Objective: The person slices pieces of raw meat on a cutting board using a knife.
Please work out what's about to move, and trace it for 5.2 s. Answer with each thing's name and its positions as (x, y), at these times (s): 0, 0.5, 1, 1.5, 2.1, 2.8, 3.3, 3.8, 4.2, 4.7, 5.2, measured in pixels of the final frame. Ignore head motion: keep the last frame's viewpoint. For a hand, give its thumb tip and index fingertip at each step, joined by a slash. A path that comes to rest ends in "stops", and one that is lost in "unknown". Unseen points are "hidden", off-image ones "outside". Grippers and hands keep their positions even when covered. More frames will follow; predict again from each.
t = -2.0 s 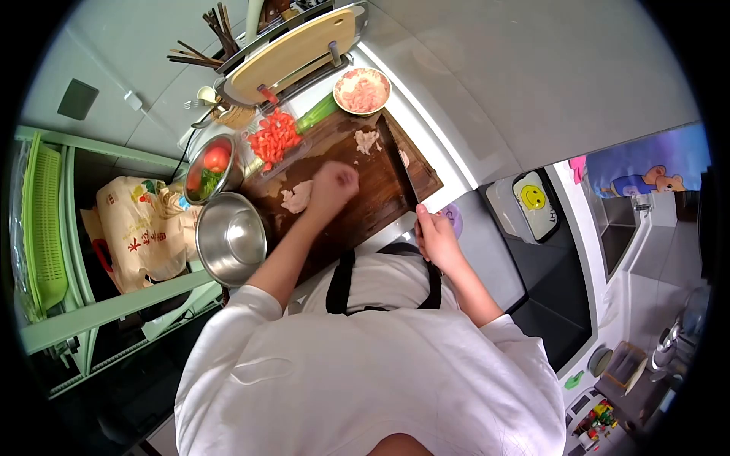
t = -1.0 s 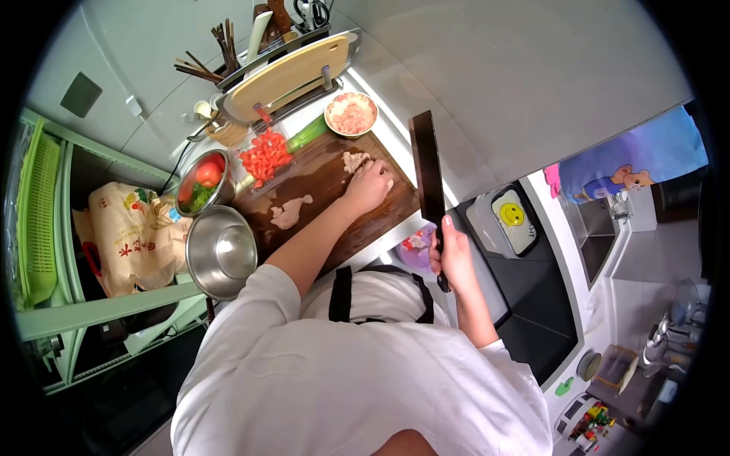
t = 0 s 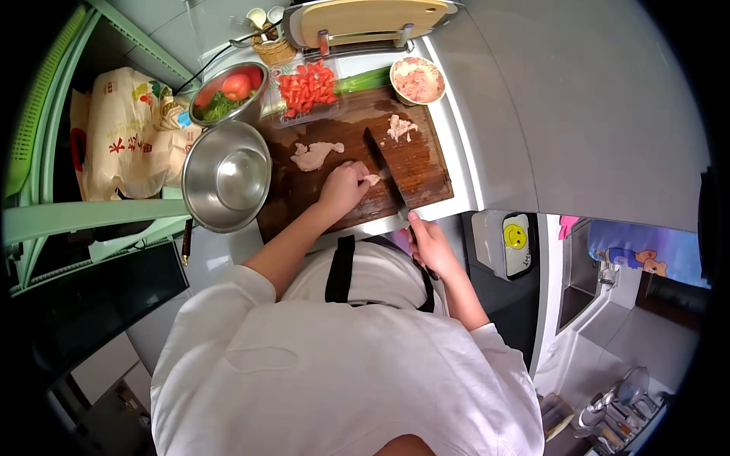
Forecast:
dark-bladed cleaver: (389, 181) (376, 174) (363, 152) (370, 169) (382, 164) (373, 175) (366, 174) (372, 171) (368, 175) (363, 171) (410, 164)
left hand: (368, 181)/(364, 176) (371, 189)/(372, 183) (368, 191)/(372, 183) (366, 188)/(369, 181) (368, 192)/(371, 184) (366, 185)/(365, 183) (363, 187)/(363, 185) (358, 188)/(357, 183) (360, 186)/(361, 183) (360, 189)/(359, 187) (379, 183)/(379, 178)
right hand: (413, 212)/(413, 243) (399, 201)/(407, 230) (386, 178)/(393, 210) (394, 196)/(403, 228) (400, 194)/(398, 229) (393, 205)/(395, 238) (383, 205)/(387, 236) (391, 204)/(393, 239) (387, 207)/(389, 241) (377, 203)/(380, 231) (426, 196)/(417, 229)

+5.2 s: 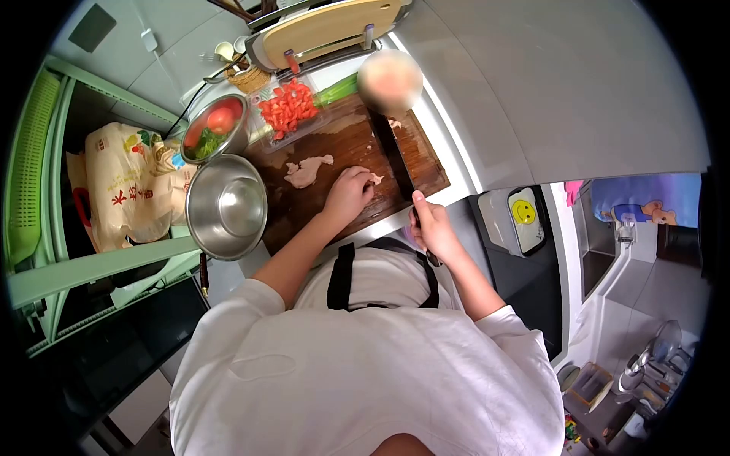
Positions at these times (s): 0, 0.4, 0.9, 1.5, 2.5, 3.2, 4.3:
dark-bladed cleaver: (396, 162) (403, 168) (443, 162) (410, 162) (400, 174) (370, 179) (352, 177)
large piece of raw meat: (306, 171) (306, 171) (306, 171) (314, 167) (345, 184) (321, 183) (319, 183)
left hand: (372, 186)/(371, 181) (376, 180)/(378, 176) (373, 95)/(375, 92) (315, 169)/(306, 167) (331, 192)/(331, 176) (345, 207)/(348, 181) (350, 202)/(354, 180)
right hand: (417, 191)/(415, 225) (424, 202)/(420, 233) (456, 203)/(442, 233) (429, 197)/(423, 229) (424, 206)/(423, 238) (397, 197)/(406, 228) (380, 190)/(398, 209)

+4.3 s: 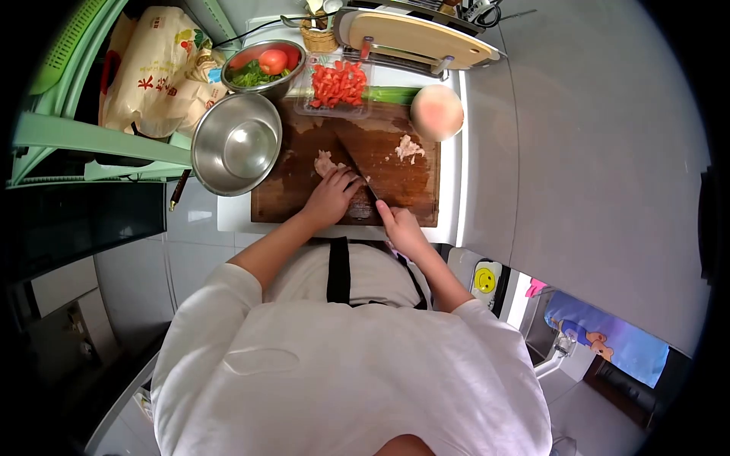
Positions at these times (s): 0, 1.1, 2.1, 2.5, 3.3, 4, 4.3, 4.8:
left hand: (347, 197)/(361, 180) (345, 200)/(359, 181) (341, 202)/(356, 182) (337, 200)/(352, 180) (337, 198)/(351, 181) (337, 196)/(349, 180) (336, 196)/(349, 179) (331, 198)/(345, 178)
right hand: (379, 202)/(385, 225) (376, 206)/(382, 234) (386, 205)/(385, 237) (376, 210)/(380, 243) (378, 205)/(377, 236) (366, 205)/(370, 236) stops

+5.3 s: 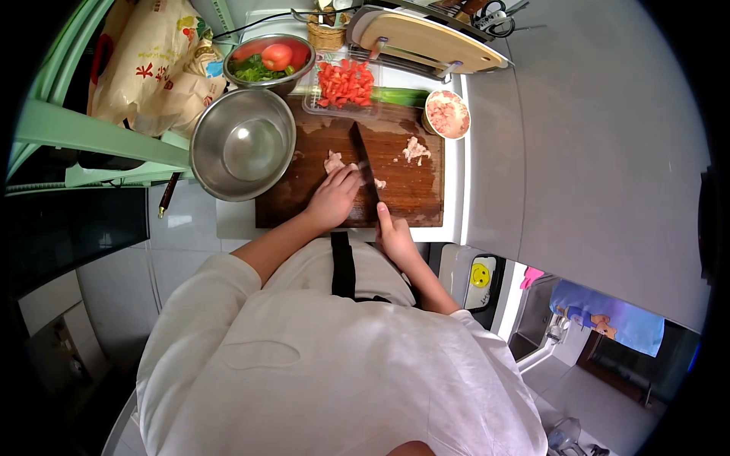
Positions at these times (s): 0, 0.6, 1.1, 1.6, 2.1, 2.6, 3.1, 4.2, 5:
dark-bladed cleaver: (368, 174) (380, 176) (362, 166) (361, 166) (374, 170) (373, 177) (351, 181) (340, 171) (412, 188)
large piece of raw meat: (336, 164) (336, 164) (340, 168) (338, 169) (345, 170) (348, 179) stops
left hand: (349, 198)/(361, 179) (344, 201)/(358, 181) (338, 204)/(346, 181) (330, 180)/(326, 156) (341, 170)/(338, 160) (337, 175)/(333, 160) (337, 177)/(333, 173) (336, 182)/(334, 179) (310, 178)/(313, 159)
right hand: (380, 203)/(378, 236) (389, 201)/(382, 233) (388, 191)/(399, 220) (386, 193)/(390, 221) (396, 199)/(397, 228) (394, 207)/(393, 237) (377, 207)/(384, 236) (362, 201)/(370, 223) (426, 221)/(417, 250)

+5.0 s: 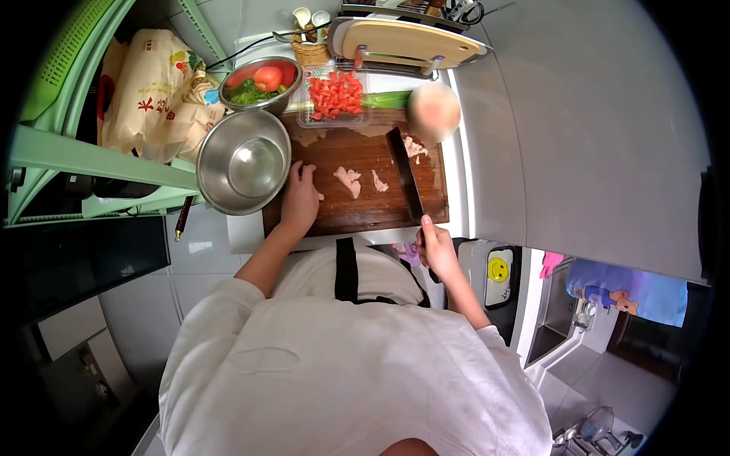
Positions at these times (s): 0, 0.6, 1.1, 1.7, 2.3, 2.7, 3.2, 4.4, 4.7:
dark-bladed cleaver: (407, 185) (385, 192) (386, 192) (367, 190) (352, 179) (371, 179) (358, 185) (354, 185) (347, 179)
left hand: (311, 188)/(312, 169) (341, 186)/(345, 178) (340, 195)/(341, 188) (349, 197)/(353, 186) (347, 195)/(349, 186) (346, 194)/(348, 187) stops
right hand: (425, 216)/(420, 245) (405, 220)/(404, 250) (405, 220)/(405, 250) (392, 216)/(401, 247) (377, 209)/(384, 229) (384, 207)/(387, 232) (379, 213)/(388, 242) (376, 212)/(386, 239) (372, 209)/(379, 235)

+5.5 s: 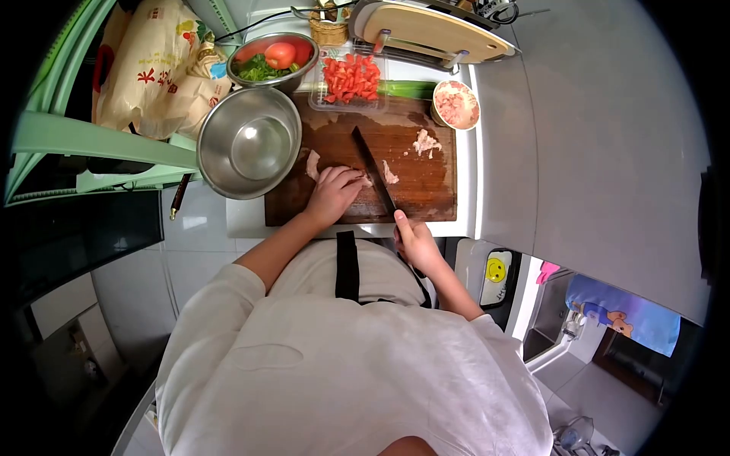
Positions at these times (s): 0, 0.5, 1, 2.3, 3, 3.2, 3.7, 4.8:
dark-bladed cleaver: (378, 180) (372, 180) (367, 171) (367, 179) (366, 180) (357, 160) (379, 172) (359, 170)
right hand: (398, 211)/(399, 243) (395, 210)/(401, 242) (387, 201)/(393, 233) (392, 205)/(402, 237) (385, 209)/(392, 236) (374, 193)/(380, 221) (398, 201)/(399, 234) (375, 202)/(381, 226)

